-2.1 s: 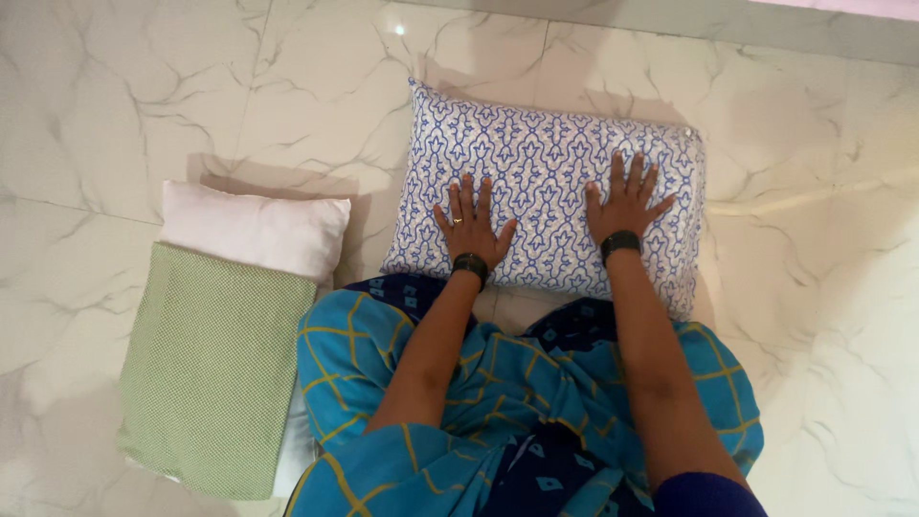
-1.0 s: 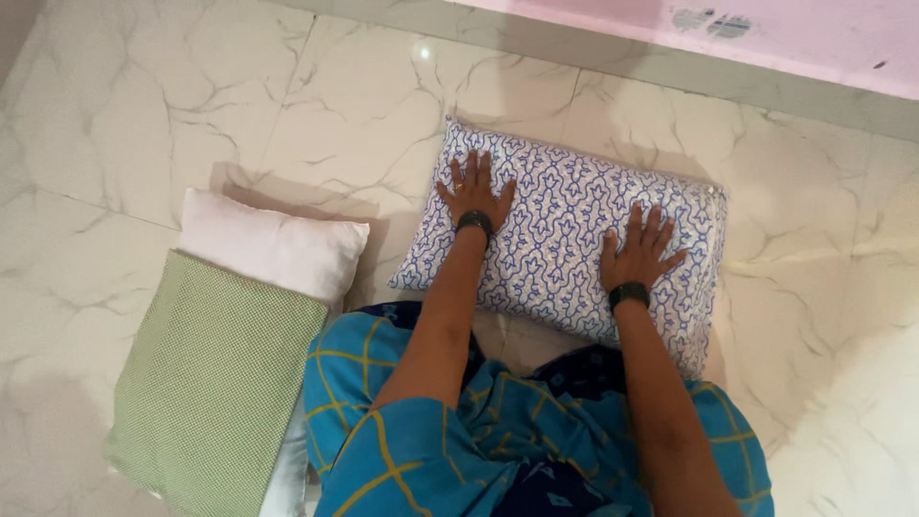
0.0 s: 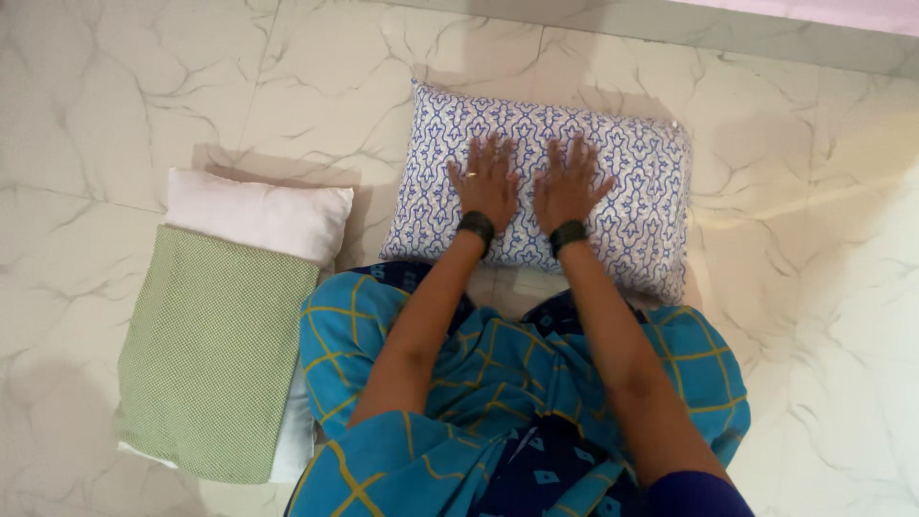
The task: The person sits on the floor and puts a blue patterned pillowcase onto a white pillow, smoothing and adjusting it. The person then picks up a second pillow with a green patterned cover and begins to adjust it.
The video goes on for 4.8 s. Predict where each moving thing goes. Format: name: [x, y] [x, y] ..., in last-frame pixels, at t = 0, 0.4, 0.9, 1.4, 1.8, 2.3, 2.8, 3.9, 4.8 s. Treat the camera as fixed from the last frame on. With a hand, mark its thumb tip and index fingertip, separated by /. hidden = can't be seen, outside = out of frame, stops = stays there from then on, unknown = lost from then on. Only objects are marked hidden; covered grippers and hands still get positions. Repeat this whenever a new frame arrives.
blue patterned pillow: [540, 190] [540, 190] [540, 190] [540, 190] [540, 190] [540, 190] [532, 194] [99, 210] [66, 280]
green checked pillowcase: [217, 353] [217, 353] [217, 353] [217, 353] [217, 353] [217, 353] [217, 353] [217, 353] [260, 370]
left hand: [512, 175]/[505, 142] [525, 188]/[523, 152] [522, 189]/[522, 156] [517, 192]/[519, 156] [516, 190]/[517, 157] [512, 203]/[500, 172] [518, 247]/[517, 238] [155, 271]/[159, 236] [230, 290]/[201, 316]
right hand: [540, 175]/[557, 143] [533, 187]/[544, 156] [530, 192]/[540, 159] [623, 194]/[652, 168] [622, 194]/[647, 168] [635, 203]/[687, 180] [638, 236]/[640, 209] [641, 216]/[630, 199] [691, 293]/[701, 265]

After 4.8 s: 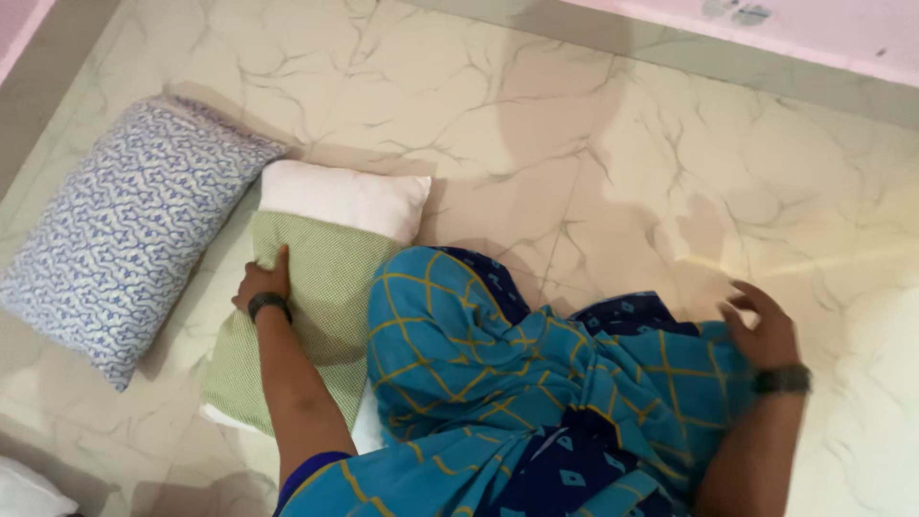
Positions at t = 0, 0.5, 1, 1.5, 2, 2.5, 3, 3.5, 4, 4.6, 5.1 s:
white pillow: [319, 302] [323, 174] [554, 60] [629, 170] [642, 164] [635, 160] stops
green checked pillowcase: [304, 323] [320, 214] [535, 74] [617, 199] [624, 188] [606, 201] [629, 186] [620, 178] [634, 163] stops
left hand: [287, 248]/[255, 270] [261, 142]/[248, 149] [395, 8]/[400, 1] [546, 182]/[518, 197] [554, 211]/[523, 201] [529, 220]/[496, 204] [546, 192]/[537, 161] [523, 216]/[508, 206] [558, 220]/[559, 208] [590, 248]/[587, 228] [594, 247]/[588, 228]
right hand: [726, 311]/[738, 286] [766, 392]/[772, 388] [767, 280]/[771, 280] [698, 268]/[701, 262] [676, 261]/[695, 244] [681, 245]/[695, 227] [699, 210]/[728, 167] [669, 232]/[682, 214] [615, 227]/[613, 216] [593, 240]/[599, 214] [592, 242]/[595, 218]

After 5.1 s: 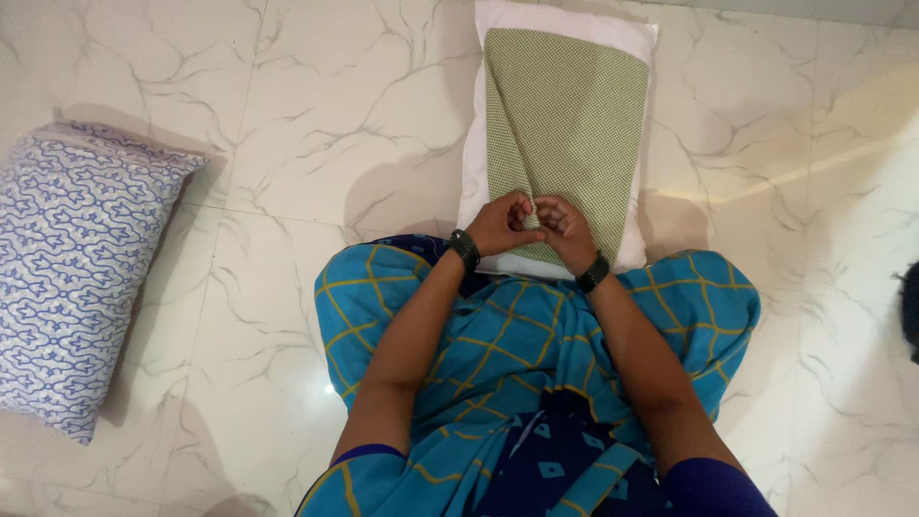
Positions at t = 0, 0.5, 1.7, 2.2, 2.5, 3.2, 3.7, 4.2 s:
green checked pillowcase: [561, 144] [551, 139] [535, 149] [535, 146] [533, 152] [540, 155] [536, 174] [558, 204]
left hand: [536, 236]/[527, 216] [437, 219]/[421, 191] [547, 220]/[538, 194] [541, 219]/[532, 196] [468, 187]/[467, 180] [496, 209]/[492, 172] [457, 183]/[458, 156] [469, 224]/[471, 189]
right hand: [535, 229]/[534, 203] [567, 240]/[584, 189] [545, 232]/[553, 187] [561, 215]/[581, 188] [614, 212]/[631, 187] [608, 213]/[606, 182] [607, 209]/[615, 173] [688, 193]/[685, 167]

